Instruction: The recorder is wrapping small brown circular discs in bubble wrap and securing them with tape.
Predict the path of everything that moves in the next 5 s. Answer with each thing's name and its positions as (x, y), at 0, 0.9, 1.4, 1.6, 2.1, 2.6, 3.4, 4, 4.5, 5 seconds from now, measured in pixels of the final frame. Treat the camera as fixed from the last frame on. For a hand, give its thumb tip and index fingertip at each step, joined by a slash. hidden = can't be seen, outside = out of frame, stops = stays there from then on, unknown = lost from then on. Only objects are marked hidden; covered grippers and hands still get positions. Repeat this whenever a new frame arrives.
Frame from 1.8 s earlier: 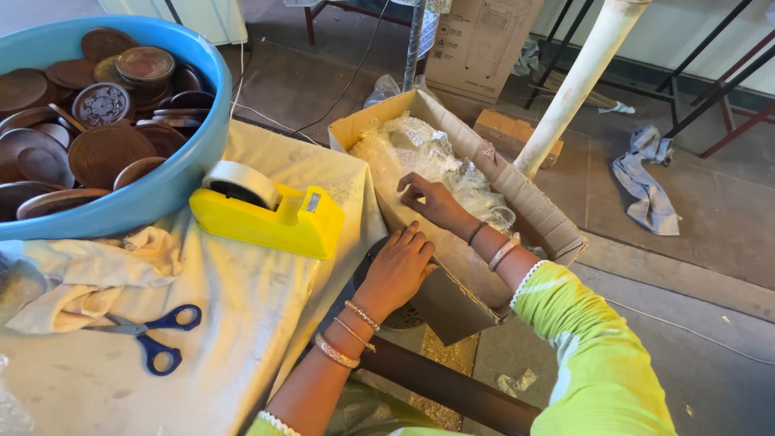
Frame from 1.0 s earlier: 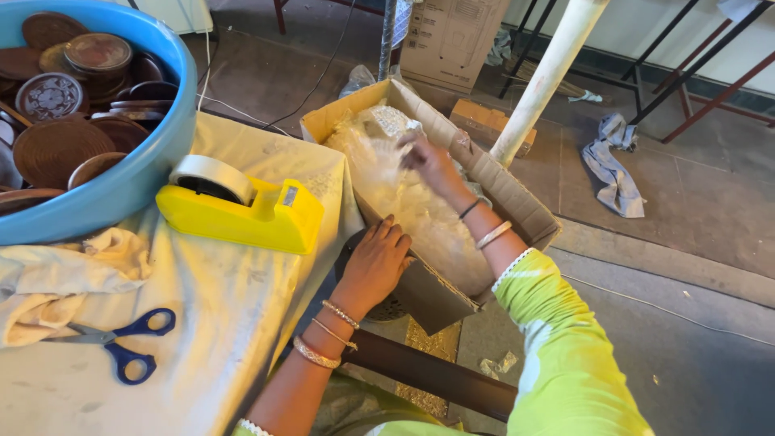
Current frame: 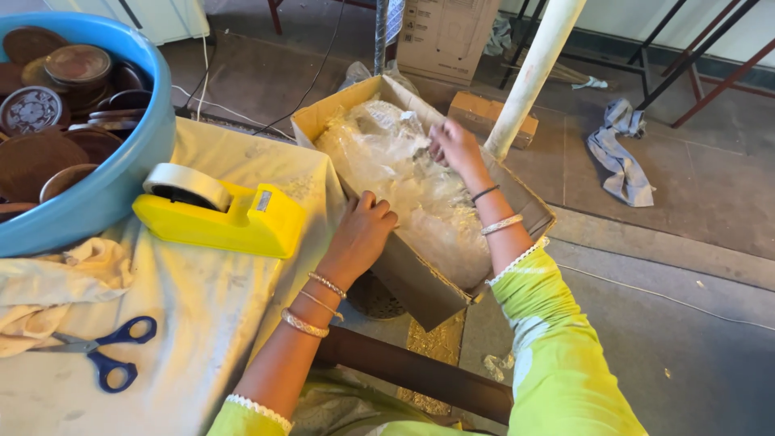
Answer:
crumpled bubble wrap piece: (418, 163) (427, 148) (420, 194) (396, 194) (265, 220) outside outside outside outside outside
left hand: (389, 229)/(388, 224) (407, 224)/(400, 222) (397, 199)/(386, 174) (364, 185)/(364, 164) (243, 199)/(215, 149) outside outside outside outside outside
right hand: (433, 129)/(433, 138) (452, 103)/(455, 111) (416, 157)/(407, 144) (414, 146)/(402, 146) (324, 218)/(299, 176) outside outside outside outside outside

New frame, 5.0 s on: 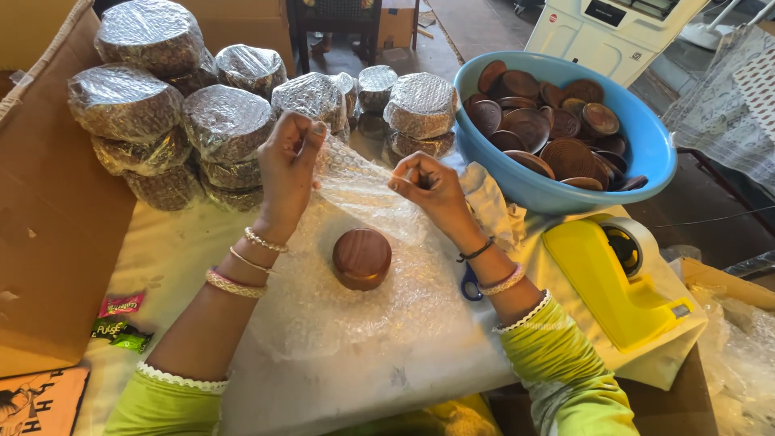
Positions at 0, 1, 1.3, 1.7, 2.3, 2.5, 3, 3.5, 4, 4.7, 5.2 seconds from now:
crumpled bubble wrap piece: (361, 188) (386, 204) (384, 200) (340, 163) (364, 203) (369, 200) (369, 198) (385, 211) (403, 230) (407, 243) (422, 238)
small plastic scrap: hidden (417, 183) (418, 178) (479, 146) (411, 183) (413, 178) (417, 180) (552, 188) (708, 197) hidden hidden
left hand: (323, 127)/(312, 136) (382, 187)/(383, 170) (364, 178)/(366, 170) (300, 144)/(311, 134) (352, 169)/(351, 158) (369, 176)/(367, 154) (337, 167)/(344, 147) (382, 190)/(385, 187) (377, 201)/(392, 193) (410, 244)/(419, 201) (418, 243)/(431, 203)
right hand: (391, 182)/(396, 177) (392, 201)/(397, 171) (394, 197)/(400, 174) (454, 143)/(462, 140) (397, 189)/(397, 188) (399, 181)/(399, 180) (397, 186)/(400, 185) (410, 170)/(409, 164) (694, 199)/(717, 181) (666, 308)/(648, 299) (672, 347)/(694, 317)

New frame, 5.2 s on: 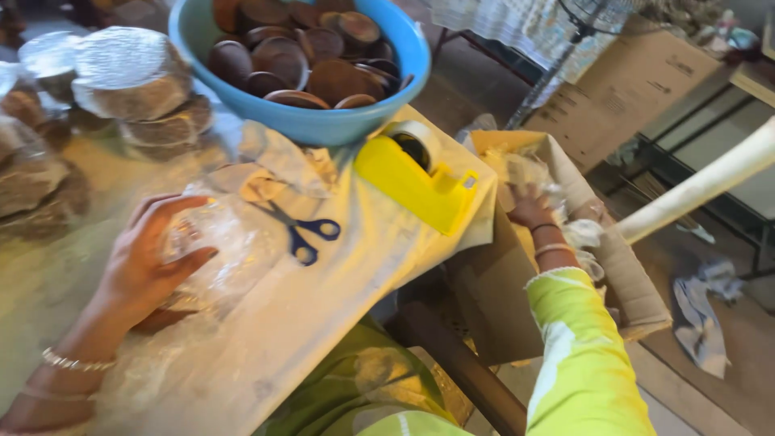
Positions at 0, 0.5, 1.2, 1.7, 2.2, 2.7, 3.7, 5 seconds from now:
crumpled bubble wrap piece: (218, 248) (209, 239) (194, 269) (201, 275) (197, 268) (210, 270) (222, 270) (226, 280)
blue-handled scissors: (294, 225) (294, 225) (294, 225) (292, 242) (322, 258) (312, 283) (302, 275) (299, 213)
left hand: (218, 255)/(206, 206) (196, 250)/(181, 194) (166, 241)/(169, 208) (198, 247)/(198, 211) (182, 232)/(168, 211) (203, 238)/(189, 226) (241, 276)/(233, 264) (199, 250)/(222, 239)
right hand: (502, 212)/(508, 181) (500, 222)/(508, 201) (542, 152)/(529, 151) (303, 255)/(284, 232) (325, 284)/(311, 228) (338, 297)/(299, 291) (324, 304)/(296, 278) (276, 248)/(286, 214)

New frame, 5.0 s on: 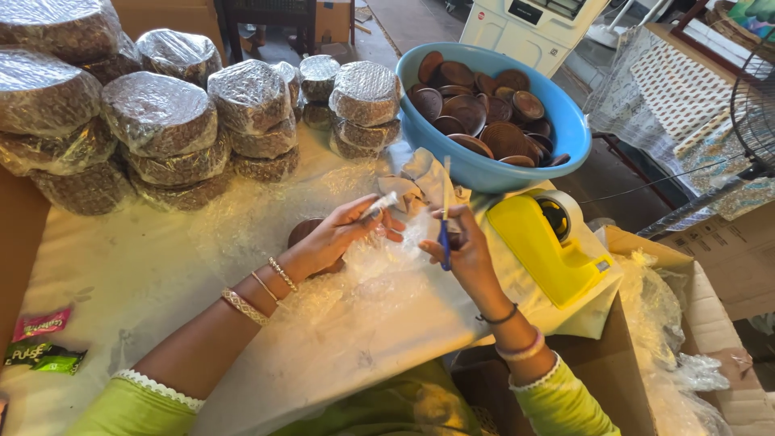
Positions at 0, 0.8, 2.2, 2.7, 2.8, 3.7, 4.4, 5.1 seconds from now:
crumpled bubble wrap piece: (385, 248) (370, 238) (377, 246) (381, 249) (385, 248) (380, 271) (376, 257) (362, 243)
blue-handled scissors: (444, 224) (421, 220) (423, 203) (436, 207) (443, 209) (433, 261) (476, 241) hidden
left hand: (380, 218)/(393, 218) (367, 192)/(375, 189) (382, 214)/(374, 207) (394, 230)/(386, 210) (389, 226)/(384, 207) (404, 245)/(408, 239) (383, 221)/(386, 198) (360, 190)/(356, 167)
right hand: (421, 242)/(439, 219) (405, 240)/(407, 213) (395, 218)/(411, 200) (408, 218)/(426, 200) (417, 225)/(431, 207) (413, 292)/(433, 266) (464, 266)/(486, 246) (369, 211)/(370, 202)

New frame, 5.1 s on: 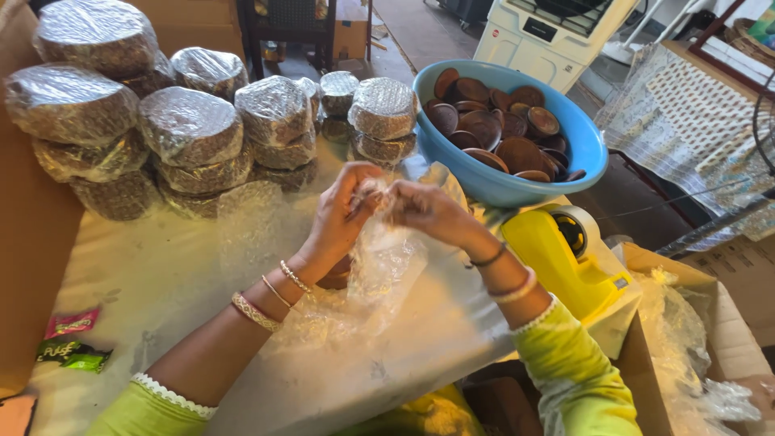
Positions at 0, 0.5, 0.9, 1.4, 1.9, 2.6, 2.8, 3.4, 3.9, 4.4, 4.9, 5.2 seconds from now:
crumpled bubble wrap piece: (381, 248) (369, 212) (353, 205) (344, 192) (330, 189) (177, 142) (197, 214) (217, 246) (217, 255) (218, 265) (196, 259) (152, 270)
stack of brown discs: (335, 266) (335, 266) (335, 266) (335, 266) (335, 266) (334, 253) (334, 254) (346, 261) (340, 263) (344, 267) (365, 247) (383, 193)
left hand: (380, 197)/(377, 175) (343, 182)/(340, 179) (324, 163)/(321, 162) (299, 132)/(292, 140) (263, 108)/(254, 120) (325, 169)/(325, 162) (335, 208)/(326, 198) (304, 298)/(306, 240) (312, 297)/(302, 249) (313, 296)/(305, 252) (293, 284)/(283, 259) (248, 261)/(254, 258)
right hand: (388, 218)/(389, 210) (399, 161)/(398, 170) (392, 184)/(408, 188) (406, 168)/(424, 162) (410, 166)/(383, 161) (330, 272)/(320, 225) (330, 273)/(316, 221) (351, 275)/(335, 241) (337, 278)/(328, 246) (343, 287)/(323, 252) (370, 271)/(357, 233) (377, 208)/(386, 177)

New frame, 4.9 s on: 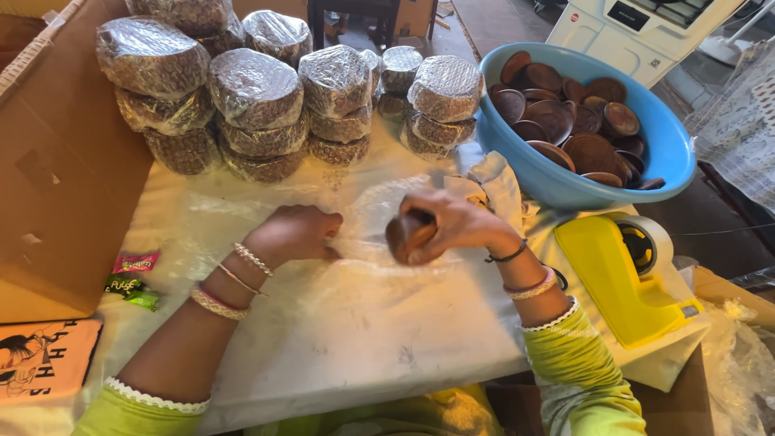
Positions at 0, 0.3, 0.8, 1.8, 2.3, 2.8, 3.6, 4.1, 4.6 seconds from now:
crumpled bubble wrap piece: (248, 224) (208, 229) (269, 214) (344, 268) (367, 248) (350, 192) (353, 187) (387, 223) (400, 247)
flat bubble wrap sheet: (369, 236) (369, 236) (369, 236) (571, 234) (572, 225) stops
stack of brown discs: (413, 236) (436, 183) (431, 201) (441, 203) stops
left hand: (335, 261)/(328, 235) (294, 233)/(300, 230) (337, 231)/(324, 218) (390, 245)/(391, 232) (383, 223)/(394, 211) (321, 169)/(321, 152) (297, 132)/(296, 133) (363, 236)/(364, 235) (379, 281)/(374, 234)
right hand: (414, 261)/(406, 220) (427, 197)/(441, 166) (414, 215)/(429, 182) (538, 236)/(534, 222) (456, 231)/(463, 186) (398, 151)/(392, 146) (406, 159)/(409, 140) (436, 190)/(423, 194) (415, 190)/(412, 180)

